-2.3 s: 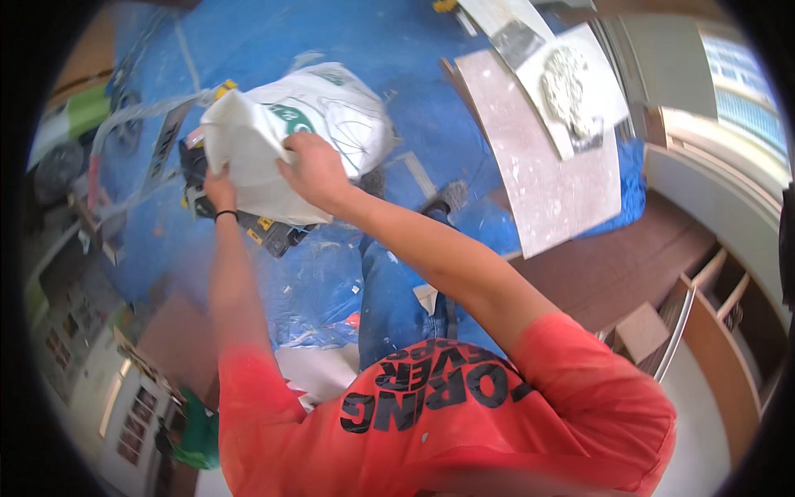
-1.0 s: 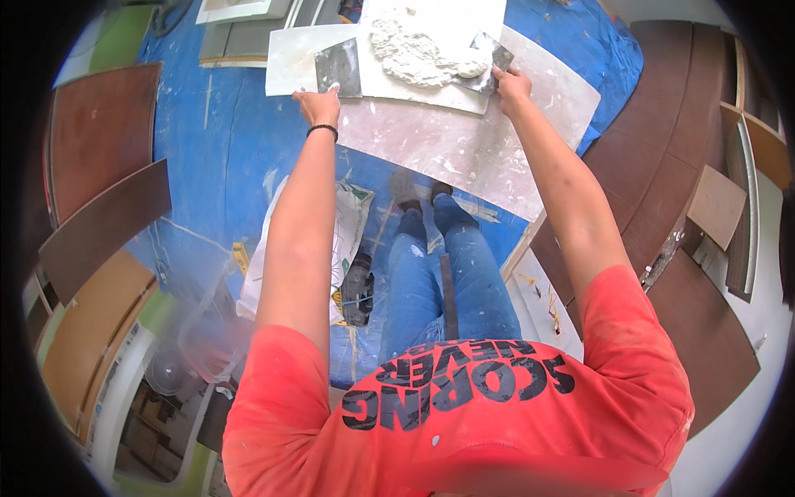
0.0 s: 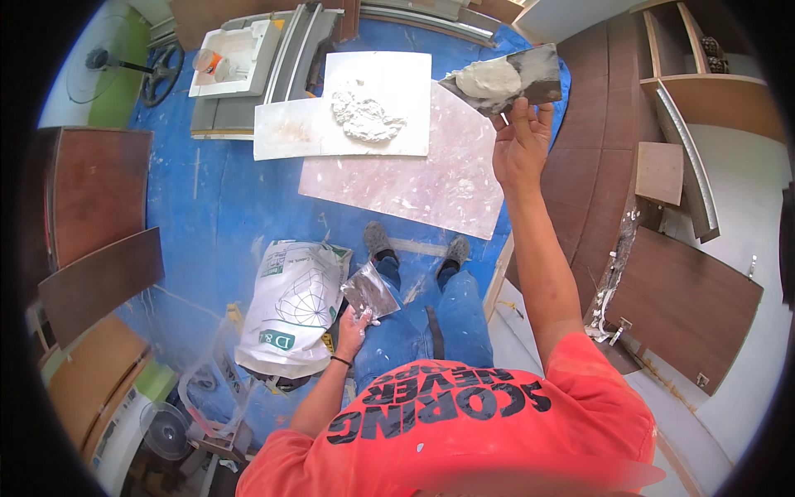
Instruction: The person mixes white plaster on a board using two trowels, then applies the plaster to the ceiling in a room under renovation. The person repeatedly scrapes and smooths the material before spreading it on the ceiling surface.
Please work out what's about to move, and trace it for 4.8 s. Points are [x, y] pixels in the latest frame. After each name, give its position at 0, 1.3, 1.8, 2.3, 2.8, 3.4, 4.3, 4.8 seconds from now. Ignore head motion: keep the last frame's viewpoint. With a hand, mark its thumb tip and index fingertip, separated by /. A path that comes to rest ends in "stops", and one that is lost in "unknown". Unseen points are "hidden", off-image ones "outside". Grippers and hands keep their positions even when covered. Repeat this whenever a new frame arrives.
flat steel spreading trowel: [370, 292] [192, 40] hidden hidden hidden hidden hidden hidden
plaster-smeared flat steel trowel: [507, 82] [620, 114] hidden hidden hidden hidden hidden hidden
left hand: [369, 309]/[365, 297] [204, 167]/[187, 101] unknown
right hand: [524, 100]/[534, 94] [636, 125]/[624, 103] unknown

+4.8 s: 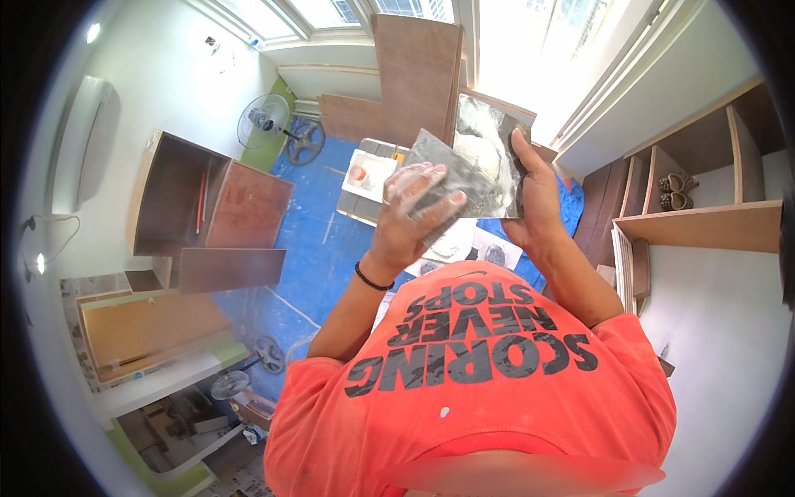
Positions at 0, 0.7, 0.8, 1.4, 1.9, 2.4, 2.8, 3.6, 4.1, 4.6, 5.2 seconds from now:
flat steel spreading trowel: [447, 184] [428, 177] [433, 187] [416, 165] [384, 137] [342, 138] [330, 150] [275, 208] [379, 165] [281, 139] hidden
plaster-smeared flat steel trowel: [489, 157] [482, 125] [503, 114] [491, 133] [487, 94] [471, 78] [457, 58] [365, 91] [383, 98] [446, 48] [514, 9]
left hand: [449, 217]/[463, 198] [412, 172]/[404, 149] [421, 181]/[414, 156] [404, 158]/[419, 151] [388, 157]/[383, 145] [356, 149]/[354, 144] [322, 154]/[312, 137] [251, 260]/[258, 196] [345, 206]/[386, 157] [277, 162]/[268, 145] unknown
right hand: [516, 131]/[488, 132] [520, 108]/[504, 95] [541, 100]/[524, 86] [523, 109]/[499, 101] [511, 79]/[490, 71] [496, 62]/[476, 52] [485, 39]/[460, 29] [384, 38]/[359, 50] [395, 63]/[380, 69] [474, 16]/[451, 18] outside

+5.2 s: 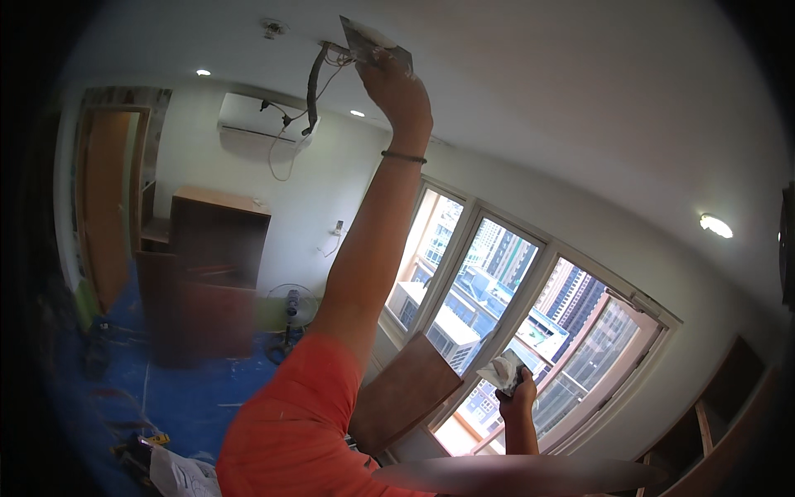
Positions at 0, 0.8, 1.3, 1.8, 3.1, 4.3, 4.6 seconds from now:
flat steel spreading trowel: [373, 45] [406, 14] [365, 7] hidden hidden outside hidden
plaster-smeared flat steel trowel: [503, 372] [504, 372] [521, 384] [528, 385] [551, 420] [522, 409] [537, 419]
left hand: [380, 53]/[381, 45] [424, 5]/[417, 6] [383, 8]/[376, 3] unknown
right hand: [524, 369]/[515, 363] [527, 370]/[516, 365] [541, 382]/[533, 378] [547, 385]/[538, 376] [572, 426]/[566, 414] [544, 412]/[537, 403] [558, 423]/[552, 413]

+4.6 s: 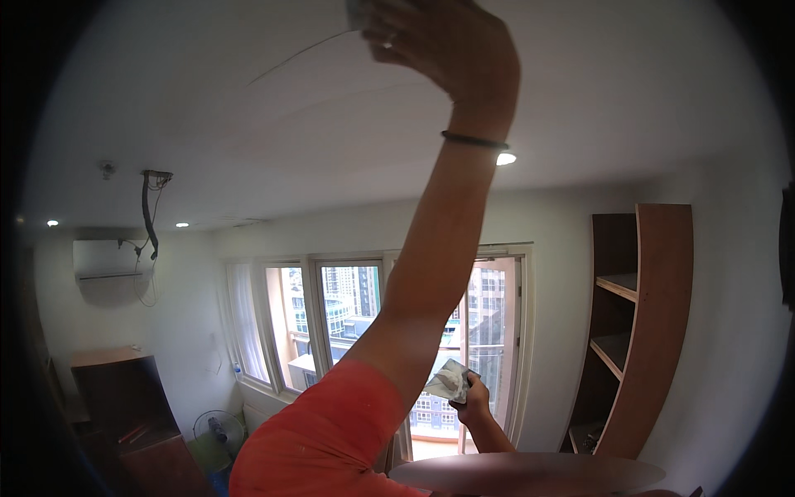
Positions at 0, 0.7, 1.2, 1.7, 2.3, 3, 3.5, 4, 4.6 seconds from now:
flat steel spreading trowel: [370, 12] [458, 81] [161, 120] [416, 16] [514, 137] [357, 380] [316, 426] [317, 441] [294, 425]
plaster-smeared flat steel trowel: [450, 381] [458, 380] [428, 384] [449, 380] [463, 374] [390, 391] [378, 402] [354, 411] [330, 448]
left hand: outside [449, 121]/[429, 73] [177, 119]/[161, 129] [511, 11]/outside [505, 178]/[508, 117] [363, 390]/[361, 367] [320, 435]/[320, 420] [305, 435]/[304, 431] [300, 438]/[297, 427]
right hand: [469, 373]/[458, 370] [476, 372]/[465, 370] [445, 375]/[434, 374] [469, 372]/[459, 369] [482, 365]/[472, 362] [408, 378]/[393, 375] [393, 386]/[380, 387] [368, 394]/[357, 397] [344, 425]/[328, 434]

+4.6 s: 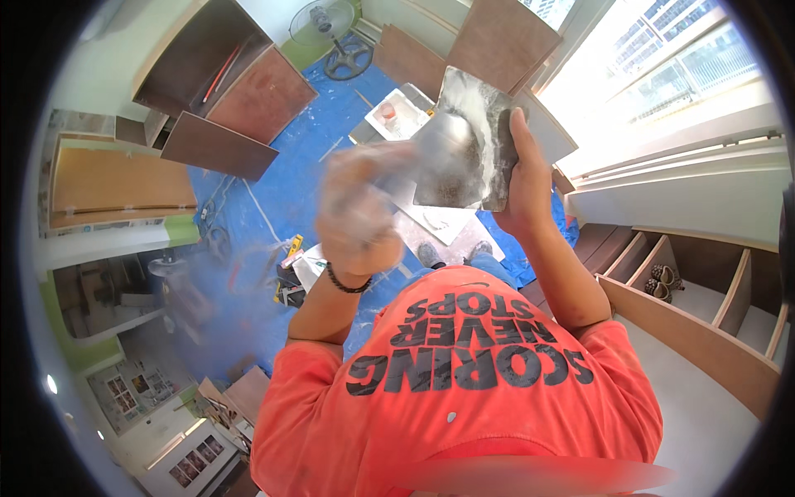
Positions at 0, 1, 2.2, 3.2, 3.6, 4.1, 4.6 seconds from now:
flat steel spreading trowel: [404, 162] [467, 151] hidden hidden hidden hidden hidden
plaster-smeared flat steel trowel: [468, 143] [530, 105] [657, 93] [679, 158] [702, 213] [715, 278] [709, 252]
left hand: [410, 203]/[410, 177] [427, 183]/[492, 150] unknown
right hand: [517, 110]/[476, 109] [557, 95]/[536, 81] [693, 103]/[674, 72] [717, 176]/[705, 142] [728, 236]/[728, 205] [728, 303]/[732, 278] [730, 277]/[733, 251]

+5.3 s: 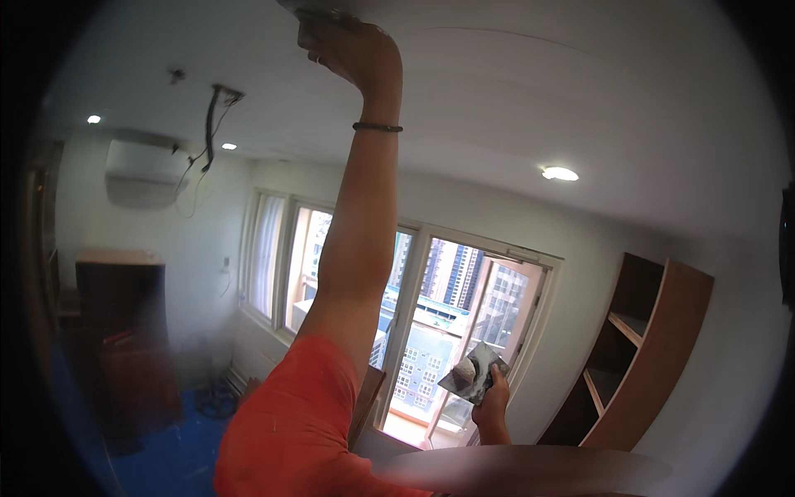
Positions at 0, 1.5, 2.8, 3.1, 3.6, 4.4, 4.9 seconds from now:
flat steel spreading trowel: [317, 11] [239, 52] [580, 90] [228, 64] [372, 1] [626, 128] [256, 63]
plaster-smeared flat steel trowel: [475, 374] [474, 374] [500, 382] [476, 374] [487, 381] [499, 391] [478, 381]
left hand: [346, 16]/[307, 13] [255, 56]/[239, 56] [583, 121]/[558, 68] [250, 61]/[237, 64] [404, 0]/outside [607, 163]/[618, 106] [267, 63]/[240, 67]
right hand: [495, 365]/[488, 360] [495, 366]/[485, 359] [524, 378]/[516, 370] [497, 365]/[486, 358] [508, 374]/[499, 366] [523, 386]/[514, 378] [500, 370]/[489, 364]

